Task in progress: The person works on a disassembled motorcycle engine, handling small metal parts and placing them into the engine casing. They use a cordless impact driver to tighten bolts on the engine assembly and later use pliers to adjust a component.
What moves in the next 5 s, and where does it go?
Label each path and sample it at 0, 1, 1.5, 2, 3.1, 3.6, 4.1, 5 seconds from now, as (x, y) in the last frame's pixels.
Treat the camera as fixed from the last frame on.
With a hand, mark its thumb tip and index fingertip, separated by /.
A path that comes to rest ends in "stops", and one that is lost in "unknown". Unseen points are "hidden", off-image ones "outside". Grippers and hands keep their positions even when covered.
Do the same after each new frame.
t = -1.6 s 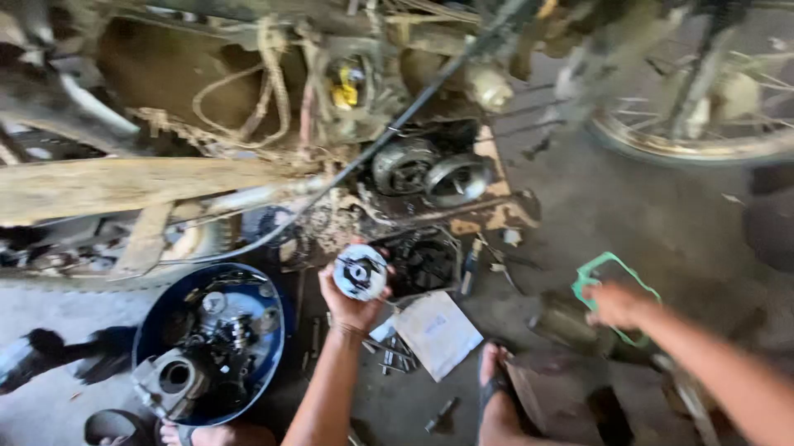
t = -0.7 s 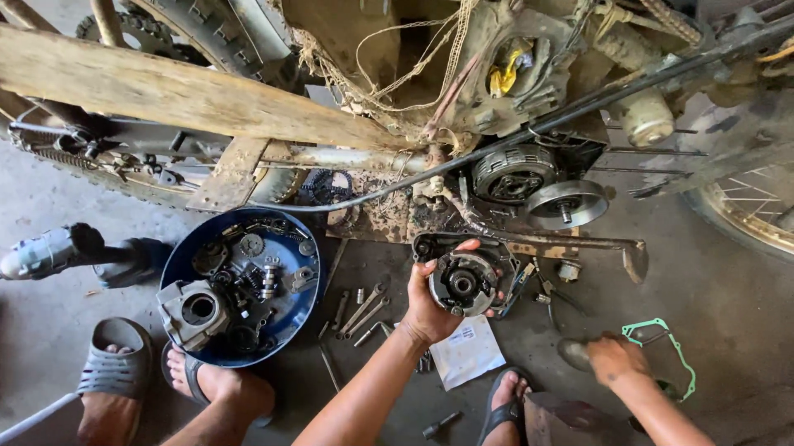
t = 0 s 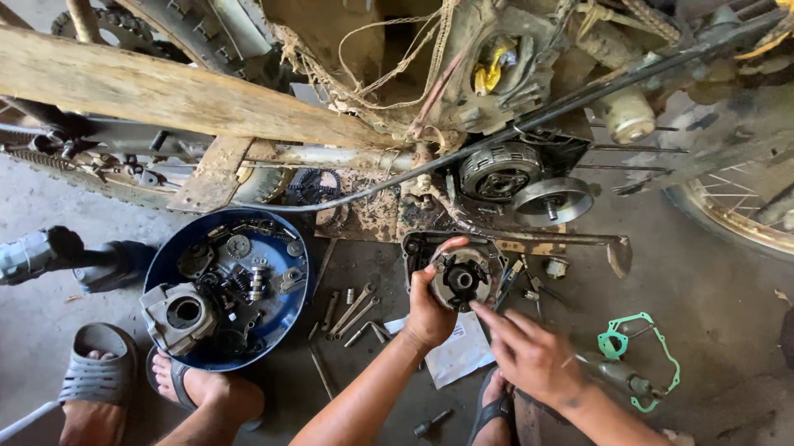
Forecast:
round centrifugal clutch shoe assembly: (462, 279) (516, 258) (537, 226) (544, 227) (542, 216) (539, 211) (539, 211) (535, 199)
left hand: (432, 266)/(464, 242) (507, 261)/(498, 246) (524, 244)/(518, 221) (532, 242)/(529, 225) (536, 219)/(522, 206) (535, 208)/(522, 210) (538, 204)/(526, 200) (458, 299)/(443, 288)
right hand: (495, 336)/(475, 302) (545, 283)/(554, 270) (565, 252)/(566, 240) (575, 247)/(575, 235) (576, 231)/(581, 213) (578, 223)/(575, 202) (580, 219)/(579, 199) (467, 340)/(470, 338)

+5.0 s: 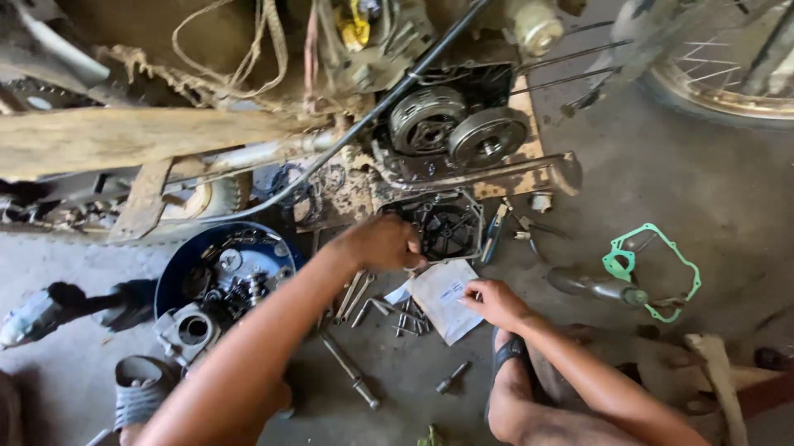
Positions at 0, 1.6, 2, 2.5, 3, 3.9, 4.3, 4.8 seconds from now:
left hand: (425, 262)/(412, 254) (447, 203)/(447, 205) (432, 215)/(435, 210) (439, 219)/(442, 211) (427, 211)/(431, 205) (422, 205)/(427, 201) (447, 213)/(446, 207) (434, 221)/(437, 216)
right hand: (463, 298)/(466, 294) (525, 215)/(526, 208) (518, 214)/(519, 207) (518, 215)/(518, 209) (512, 216)/(513, 209) (513, 223)/(512, 217) (504, 227)/(504, 217) (470, 250)/(460, 229)

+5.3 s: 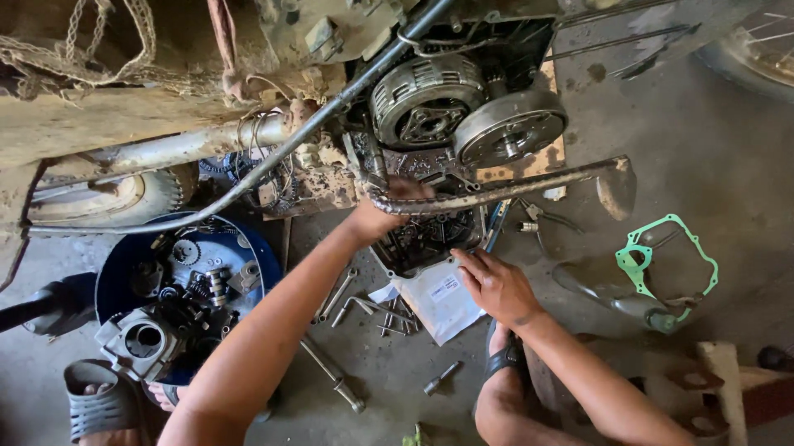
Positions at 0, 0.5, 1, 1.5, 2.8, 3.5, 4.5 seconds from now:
left hand: (413, 195)/(415, 204) (435, 225)/(434, 214) (406, 269)/(402, 270) (410, 265)/(406, 266) (410, 258)/(409, 263) (414, 263)/(412, 262) (389, 217)/(455, 222)
right hand: (463, 272)/(456, 249) (464, 274)/(457, 251) (455, 278)/(448, 255) (451, 282)/(445, 259) (446, 276)/(441, 266) (444, 279)/(441, 268) (480, 241)/(477, 232)

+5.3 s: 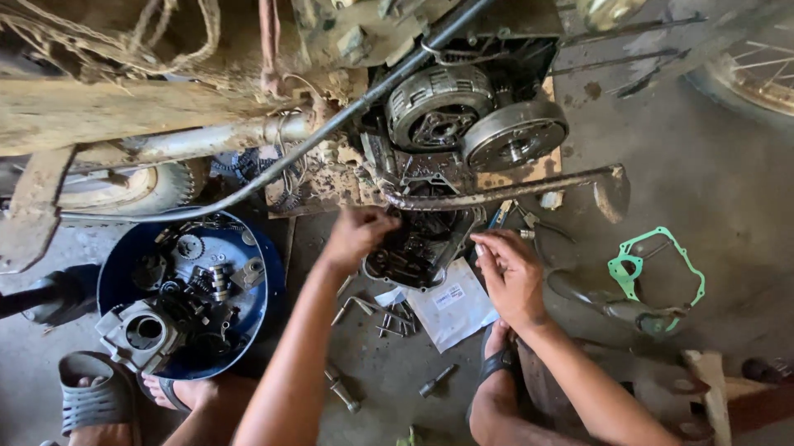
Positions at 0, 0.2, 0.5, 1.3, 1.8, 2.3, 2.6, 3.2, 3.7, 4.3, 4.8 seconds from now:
metal engine side cover holding small parts: (419, 243) (419, 243) (419, 243) (419, 243) (419, 243) (418, 226) (412, 227) (413, 224) (413, 227) (418, 226) (421, 239)
left hand: (392, 222)/(384, 231) (341, 218)/(319, 205) (363, 213)/(353, 210) (412, 239)/(404, 231) (399, 243)/(397, 233) (441, 262)/(429, 254) (440, 263)/(434, 250) (443, 266)/(431, 265) (442, 266)/(437, 256) (445, 267)/(435, 254) (369, 199)/(380, 181)
right hand: (481, 249)/(475, 236) (483, 245)/(476, 234) (483, 245)/(476, 234) (487, 247)/(483, 238) (483, 249)/(479, 240) (480, 251)/(476, 242) (477, 254)/(474, 243) (472, 258)/(471, 249) (464, 262)/(463, 254) (452, 253)/(455, 247) (447, 257)/(454, 242)

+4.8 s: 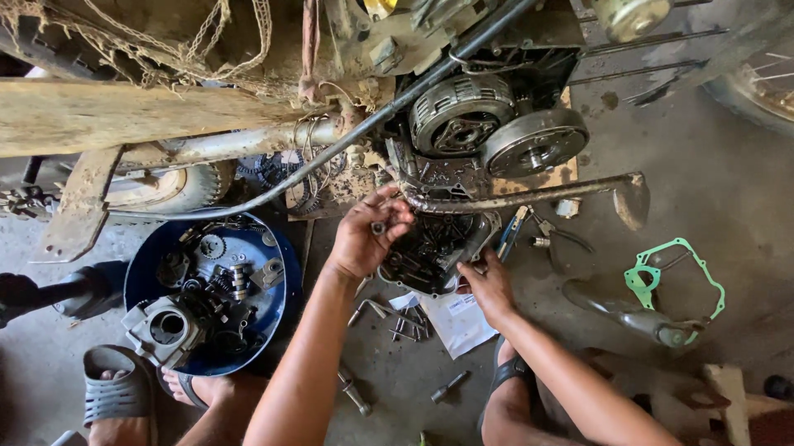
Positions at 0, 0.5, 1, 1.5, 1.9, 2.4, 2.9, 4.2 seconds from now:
translucent plastic bottle: (627, 312) (627, 312) (627, 312) (627, 312) (627, 312) (627, 312) (644, 307) (516, 310)
metal engine side cover holding small parts: (437, 245) (439, 245) (460, 256) (472, 263) (462, 253) (406, 264) stops
small metal washers and nut: (378, 228) (369, 234) hidden hidden hidden hidden hidden (415, 273)
left hand: (386, 206)/(397, 189) (372, 214)/(385, 200) (474, 286)/(470, 272) (450, 252)/(460, 244) (402, 214)/(412, 207) (390, 199)/(402, 191) (412, 216)/(415, 205) (409, 245)/(420, 253)
right hand: (460, 264)/(468, 249) (463, 266)/(484, 249) (488, 286)/(511, 268) (498, 287)/(516, 270) (489, 269)/(505, 259) (446, 269)/(467, 245) (594, 320)/(614, 297) (495, 320)/(497, 290)

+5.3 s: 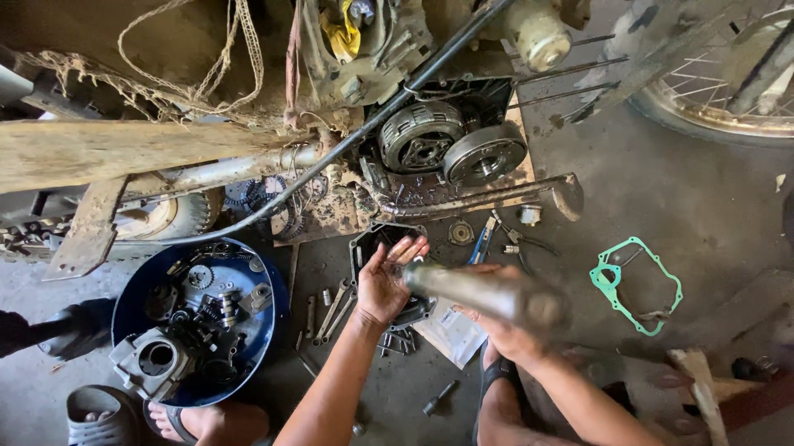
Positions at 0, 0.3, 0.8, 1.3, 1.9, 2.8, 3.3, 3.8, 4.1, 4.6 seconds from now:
translucent plastic bottle: (490, 294) (503, 284) (552, 281) (588, 310) (587, 332) (654, 353) stops
small metal washers and nut: (399, 270) (398, 274) (400, 267) (421, 263) (413, 261) (445, 281) (443, 269) hidden hidden hidden
small metal washer: hidden hidden hidden hidden hidden hidden (456, 252) (498, 184) (498, 175) (491, 173)
left hand: (380, 243)/(407, 242) (390, 249)/(396, 264) (389, 251)/(401, 250) (414, 264)/(423, 245) (401, 254)/(410, 243) (397, 244)/(465, 240) (429, 245)/(459, 242) (472, 224)/(463, 238) (500, 218)/(491, 185) (485, 226)/(476, 188)
right hand: (469, 309)/(479, 277) (482, 305)/(483, 288) (587, 287)/(574, 285) (591, 297)/(577, 303) (595, 324)/(585, 311) (453, 288)/(444, 271) (458, 261)/(461, 254) (503, 192)/(505, 188) (509, 187)/(509, 183) (505, 177)/(513, 184)

